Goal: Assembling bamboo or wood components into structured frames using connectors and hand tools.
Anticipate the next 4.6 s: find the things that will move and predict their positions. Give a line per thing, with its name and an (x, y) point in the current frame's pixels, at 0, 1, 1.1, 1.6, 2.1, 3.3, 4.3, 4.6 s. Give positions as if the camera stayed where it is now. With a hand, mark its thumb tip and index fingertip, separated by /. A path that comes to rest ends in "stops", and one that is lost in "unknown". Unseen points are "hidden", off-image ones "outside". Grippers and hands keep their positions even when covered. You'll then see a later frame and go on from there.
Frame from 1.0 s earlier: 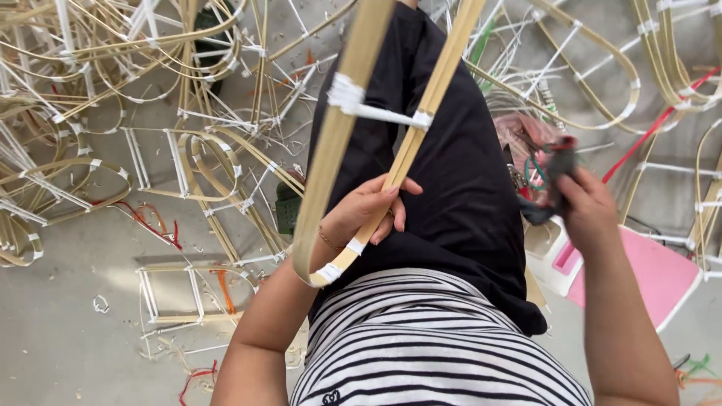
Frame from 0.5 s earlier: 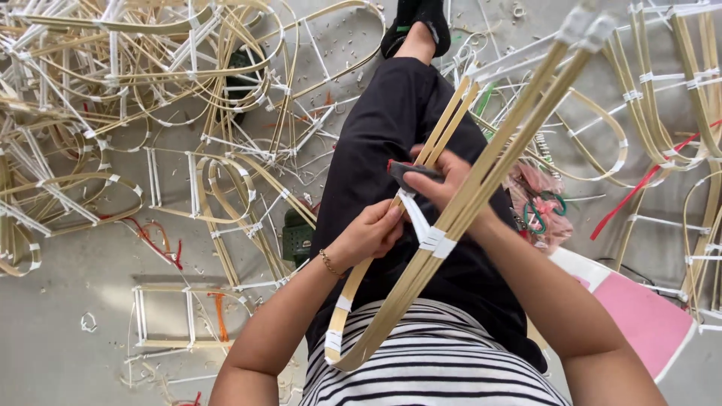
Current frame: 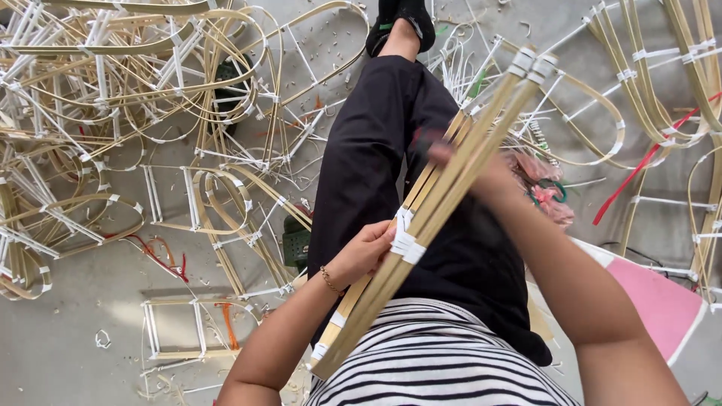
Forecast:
U-shaped bamboo frame with white ties: (423, 214) (389, 196) (370, 182) (438, 201) (435, 196) (283, 119) hidden hidden
dark gray cloth with red trim: (429, 147) (419, 179) (436, 175) (479, 108) (419, 184) (509, 211) hidden hidden
left hand: (396, 229)/(406, 243) (416, 221)/(421, 193) (411, 210)/(422, 219) (407, 214)/(406, 227) (404, 209)/(409, 223) (270, 177)/(274, 162) (364, 149)/(353, 124) (360, 147)/(348, 124)
right hand: (434, 154)/(437, 148) (427, 167)/(407, 163) (452, 150)/(428, 146) (474, 106)/(475, 109) (423, 166)/(420, 167) (512, 185)/(504, 175) (530, 178)/(524, 167) (520, 161)/(524, 155)

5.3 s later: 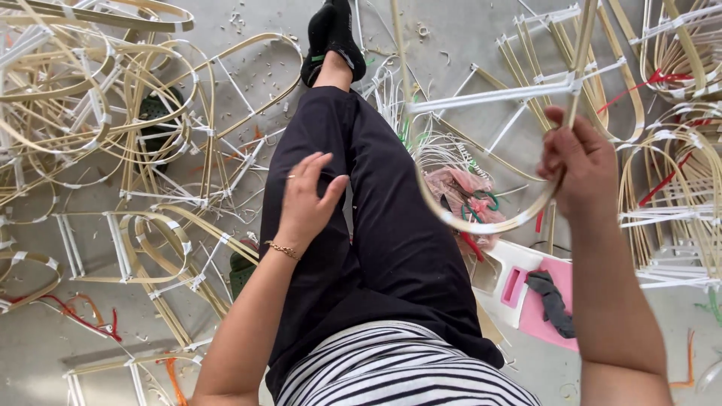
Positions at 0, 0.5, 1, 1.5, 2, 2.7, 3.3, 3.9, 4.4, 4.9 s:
U-shaped bamboo frame with white ties: (496, 96) (416, 170) (386, 206) (391, 211) (396, 215) (409, 236) (459, 244) (405, 185) hidden hidden
left hand: (340, 177)/(324, 155) (343, 194)/(334, 165) (342, 195)/(348, 176) (339, 199)/(345, 177) (274, 149)/(291, 125) (351, 267)/(335, 232) (404, 332)/(386, 281) (327, 224)/(314, 190) (120, 124)/(62, 98) (317, 183)/(302, 157)
right hand: (558, 132)/(549, 114) (474, 218)/(467, 193) (430, 292)/(440, 252) (439, 289)/(444, 254) (451, 293)/(451, 259) (489, 201)/(480, 171) (470, 213)/(463, 201) (476, 172)/(475, 152) (440, 192)/(438, 172) (470, 176)/(482, 162)

